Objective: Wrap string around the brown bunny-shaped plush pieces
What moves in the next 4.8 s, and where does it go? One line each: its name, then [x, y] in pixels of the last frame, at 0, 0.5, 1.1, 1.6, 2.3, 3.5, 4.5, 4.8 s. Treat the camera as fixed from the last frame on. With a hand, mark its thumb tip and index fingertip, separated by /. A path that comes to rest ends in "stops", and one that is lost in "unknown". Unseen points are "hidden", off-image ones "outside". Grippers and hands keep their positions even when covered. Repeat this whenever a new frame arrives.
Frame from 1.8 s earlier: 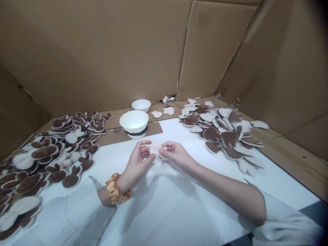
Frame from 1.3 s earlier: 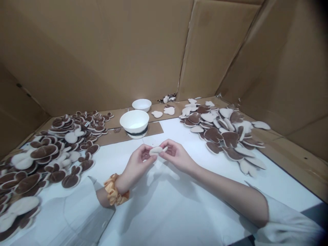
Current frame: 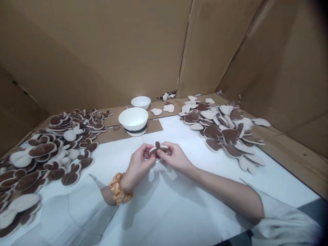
left hand: [155, 154]/[155, 151] [158, 154]/[156, 153] [157, 152]/[156, 154] [151, 152]/[156, 156] [156, 154]/[156, 157] [154, 154]/[154, 158] [152, 153]/[156, 156] [149, 151]/[154, 155]

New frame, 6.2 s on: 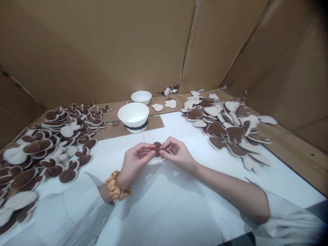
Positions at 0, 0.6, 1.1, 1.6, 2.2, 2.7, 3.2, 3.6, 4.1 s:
brown bunny-shaped plush piece with white backing: [159, 148] [159, 149] [158, 151] [160, 153] [158, 152] [160, 155] [159, 151] [157, 144] [158, 146]
left hand: [156, 152]/[155, 148] [156, 153]/[155, 148] [156, 153]/[155, 152] [157, 157]/[157, 157] [158, 154]/[156, 153] [158, 157]/[158, 155] [156, 151]/[155, 150] [155, 150]/[152, 138] [157, 149]/[155, 140]
right hand: [161, 151]/[163, 150] [162, 147]/[162, 147] [162, 148]/[159, 148] [162, 152]/[160, 154] [164, 152]/[163, 153] [164, 153]/[162, 158] [165, 150]/[163, 150] [161, 148]/[160, 141] [157, 151]/[158, 144]

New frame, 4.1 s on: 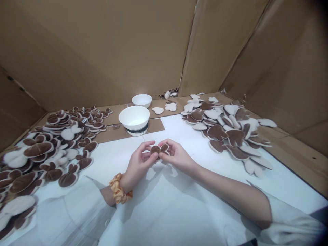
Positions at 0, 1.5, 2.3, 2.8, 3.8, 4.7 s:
brown bunny-shaped plush piece with white backing: [158, 150] [157, 154] [156, 159] [158, 149] [159, 153] [156, 152]
left hand: [158, 152]/[155, 143] [153, 146]/[154, 153] [153, 147]/[154, 156] [157, 153]/[156, 156] [155, 155]/[153, 162] [153, 152]/[155, 143]
right hand: [158, 155]/[159, 147] [160, 149]/[162, 154] [158, 152]/[162, 157] [159, 151]/[165, 150] [158, 154]/[164, 157] [158, 153]/[162, 151]

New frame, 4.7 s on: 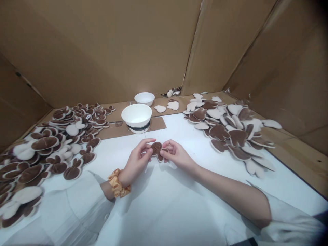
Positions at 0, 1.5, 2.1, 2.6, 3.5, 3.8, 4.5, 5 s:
right hand: [160, 150]/[163, 149] [162, 153]/[161, 156] [159, 156]/[160, 149] [158, 161]/[157, 158] [157, 156]/[160, 152] [158, 156]/[161, 151] [162, 149]/[164, 147] [162, 152]/[165, 144]

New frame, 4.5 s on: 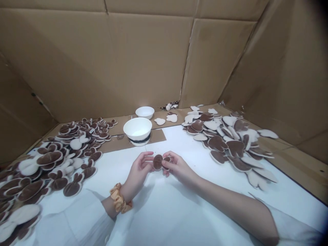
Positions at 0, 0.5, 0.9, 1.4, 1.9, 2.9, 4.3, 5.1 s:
left hand: [153, 164]/[153, 154] [156, 164]/[158, 159] [157, 165]/[157, 160] [154, 161]/[154, 160] [157, 165]/[158, 160] [160, 166]/[159, 163] [159, 167]/[159, 156] [158, 168]/[158, 154]
right hand: [162, 162]/[165, 159] [162, 164]/[165, 157] [163, 159]/[164, 159] [162, 161]/[163, 159] [161, 164]/[161, 162] [160, 169]/[162, 164] [163, 159]/[165, 158] [163, 159]/[163, 158]

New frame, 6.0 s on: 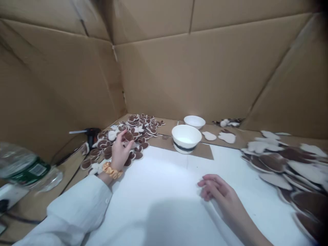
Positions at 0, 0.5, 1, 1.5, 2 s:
brown bunny-shaped plush piece with white backing: [128, 137] [119, 143] [126, 137] [133, 130] [127, 122]
left hand: [133, 141]/[128, 131] [126, 143]/[123, 133] [151, 151]/[153, 150] [130, 127]/[136, 125] [129, 123]/[130, 115]
right hand: [207, 180]/[205, 180] [205, 182]/[202, 181] [204, 181]/[202, 184] [204, 182]/[201, 187] [203, 181]/[201, 189]

